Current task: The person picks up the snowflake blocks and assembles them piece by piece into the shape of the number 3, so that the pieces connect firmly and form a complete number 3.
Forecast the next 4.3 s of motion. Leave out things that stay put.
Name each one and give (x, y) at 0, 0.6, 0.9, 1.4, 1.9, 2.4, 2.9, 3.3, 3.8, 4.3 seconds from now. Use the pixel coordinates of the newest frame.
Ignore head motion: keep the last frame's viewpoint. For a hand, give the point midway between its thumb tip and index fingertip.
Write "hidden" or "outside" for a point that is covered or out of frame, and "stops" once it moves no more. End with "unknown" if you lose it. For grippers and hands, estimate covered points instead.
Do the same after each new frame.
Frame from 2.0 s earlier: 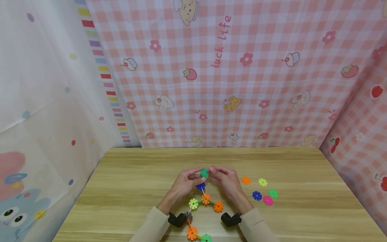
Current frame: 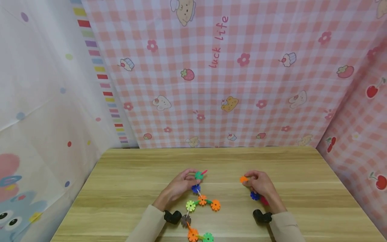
orange snowflake block: (244, 179) (242, 180) (227, 175) (214, 170) (211, 170) (210, 170) (210, 170) (209, 170) (208, 170) (203, 169)
left hand: (198, 174) (198, 175) (200, 174) (203, 171) (204, 170) (204, 169) (204, 168) (203, 168) (203, 168) (199, 168)
right hand: (241, 176) (239, 175) (227, 169) (214, 165) (212, 165) (211, 165) (209, 166) (209, 165) (213, 168) (232, 173)

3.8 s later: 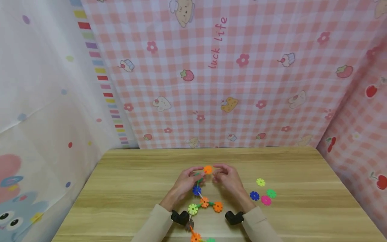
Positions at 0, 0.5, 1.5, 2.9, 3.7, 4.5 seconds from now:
blue snowflake block: (255, 196) (255, 196) (254, 195) (246, 184) (219, 170) (213, 168)
right hand: (213, 168) (232, 174) (249, 190) (243, 179) (219, 167) (214, 166)

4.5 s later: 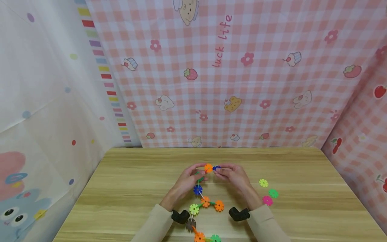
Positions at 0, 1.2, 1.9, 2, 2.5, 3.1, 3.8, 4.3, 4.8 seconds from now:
right hand: (216, 166) (215, 164) (214, 166) (215, 166) (230, 168) (256, 172) (258, 178) (259, 180) (255, 175)

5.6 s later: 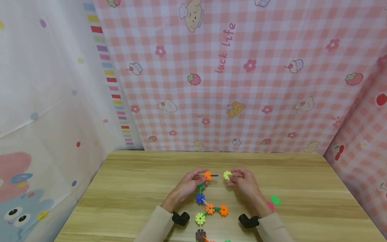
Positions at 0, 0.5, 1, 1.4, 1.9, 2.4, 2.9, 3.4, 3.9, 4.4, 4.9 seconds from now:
orange snowflake block: (208, 175) (209, 175) (209, 175) (209, 175) (207, 175) (203, 176) (201, 177) stops
blue snowflake block: (215, 175) (216, 175) (215, 175) (215, 175) (213, 175) (209, 176) (207, 176) stops
yellow-green snowflake block: (227, 175) (223, 175) (222, 175) (220, 175) (219, 175) (214, 176) (212, 176) stops
green snowflake block: (276, 200) (276, 200) (276, 200) (276, 200) (276, 200) (276, 200) (276, 200) (276, 200) (275, 198) (276, 198) (269, 192)
right hand: (228, 172) (224, 172) (222, 171) (222, 171) (221, 172) (237, 174) (268, 181) (271, 190) (268, 195) (270, 195) (266, 186)

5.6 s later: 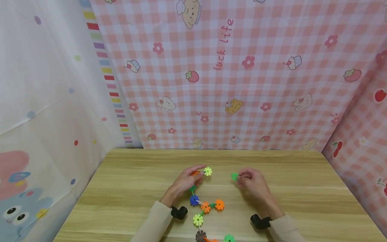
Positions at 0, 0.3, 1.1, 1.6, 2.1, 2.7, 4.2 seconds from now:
green snowflake block: (235, 177) (224, 175) (215, 174) (214, 174) (214, 175) (214, 176) (211, 177)
right hand: (235, 174) (225, 174) (216, 174) (215, 174) (214, 175) (216, 175) (262, 195)

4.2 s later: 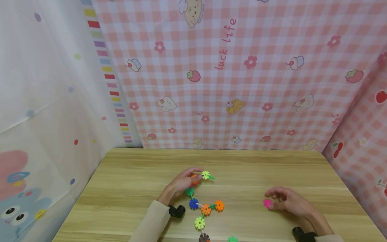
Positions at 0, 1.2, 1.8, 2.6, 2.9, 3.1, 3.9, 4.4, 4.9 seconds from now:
pink snowflake block: (268, 204) (265, 201) (239, 182) (220, 178) stops
right hand: (263, 196) (260, 196) (238, 177) (221, 174) (220, 173) (219, 172) (219, 174) stops

